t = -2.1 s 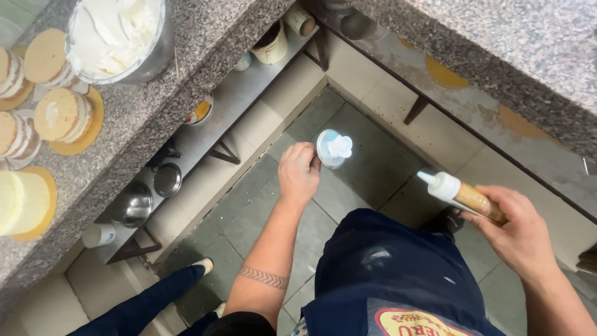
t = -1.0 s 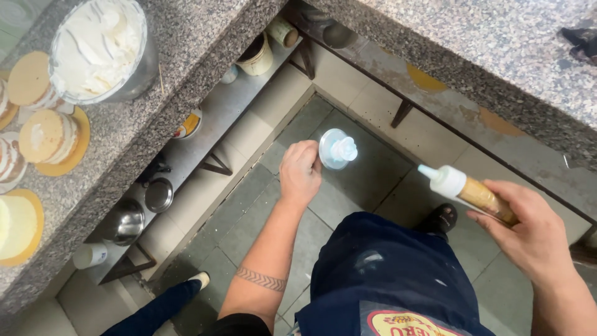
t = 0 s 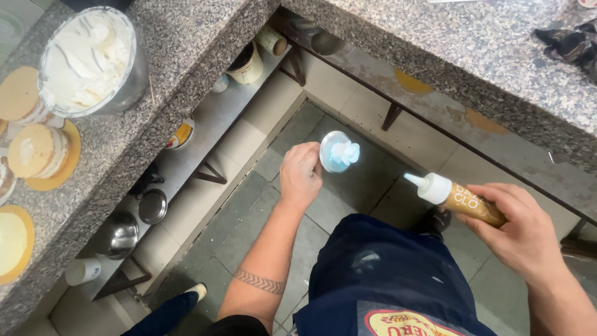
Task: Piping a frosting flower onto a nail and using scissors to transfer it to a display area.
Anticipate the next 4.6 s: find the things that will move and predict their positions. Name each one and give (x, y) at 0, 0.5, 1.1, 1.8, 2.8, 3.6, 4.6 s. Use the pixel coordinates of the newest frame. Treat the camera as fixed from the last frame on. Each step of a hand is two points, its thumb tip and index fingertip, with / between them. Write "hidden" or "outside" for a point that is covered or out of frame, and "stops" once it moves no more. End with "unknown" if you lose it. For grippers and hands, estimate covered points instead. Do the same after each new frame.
metal flower nail: (333, 151) (338, 151) (346, 148) (347, 145) (360, 139) (397, 132) (509, 117)
blue frosting flower: (347, 153) (353, 156) (360, 154) (361, 149) (375, 139) (414, 137) (508, 119)
gold spray bottle with white cap: (457, 198) (489, 193) (489, 191) (497, 189) (492, 192) (573, 183) outside
left hand: (318, 161)/(320, 152) (322, 159)/(326, 150) (328, 157)/(337, 144) (330, 155)/(335, 142) (344, 148)/(345, 136) (378, 133)/(384, 123) (498, 121)/(514, 109)
right hand: (464, 221)/(471, 190) (489, 215)/(504, 185) (491, 214)/(503, 188) (490, 214)/(506, 185) (496, 213)/(509, 190) (544, 216)/(568, 188) outside

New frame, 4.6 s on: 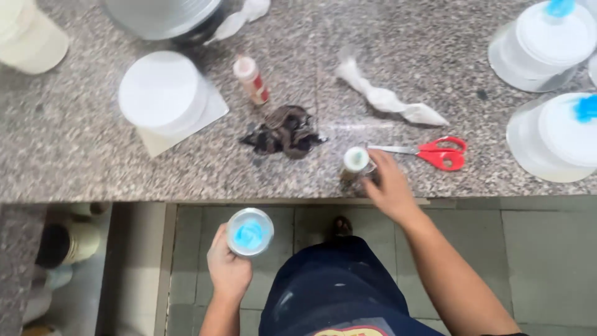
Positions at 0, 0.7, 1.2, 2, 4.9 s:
metal flower nail: (250, 232) (297, 214) (292, 238) (308, 269) (201, 211)
blue frosting flower: (250, 235) (301, 214) (297, 236) (320, 277) hidden
red-handled scissors: (427, 152) (460, 182) (443, 222) (402, 319) (423, 163)
left hand: (245, 241)/(248, 226) (288, 219)/(295, 208) (281, 244)/(285, 237) (285, 262)/(299, 257) (210, 216)/(195, 204)
right hand: (370, 178)/(375, 154) (467, 191)/(460, 179) unknown

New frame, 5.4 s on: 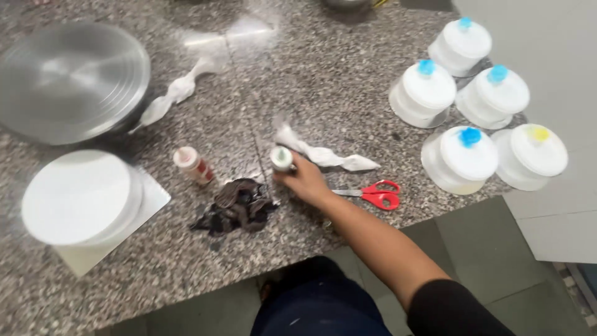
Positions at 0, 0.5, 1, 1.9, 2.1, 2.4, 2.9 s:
metal flower nail: (153, 332) outside outside (196, 274) (206, 275) (218, 267) (194, 242)
gold spray bottle with white cap: (283, 161) (276, 134) stops
dark crumpled cloth: (236, 207) (236, 207) (221, 205) (261, 210) (246, 225) (208, 247) (269, 238)
right hand: (275, 179)/(280, 156) (289, 186)/(291, 177) (226, 212)/(224, 200) (263, 222)/(265, 216) (257, 222)/(249, 200) (229, 245)/(209, 226) (301, 221)/(285, 210)

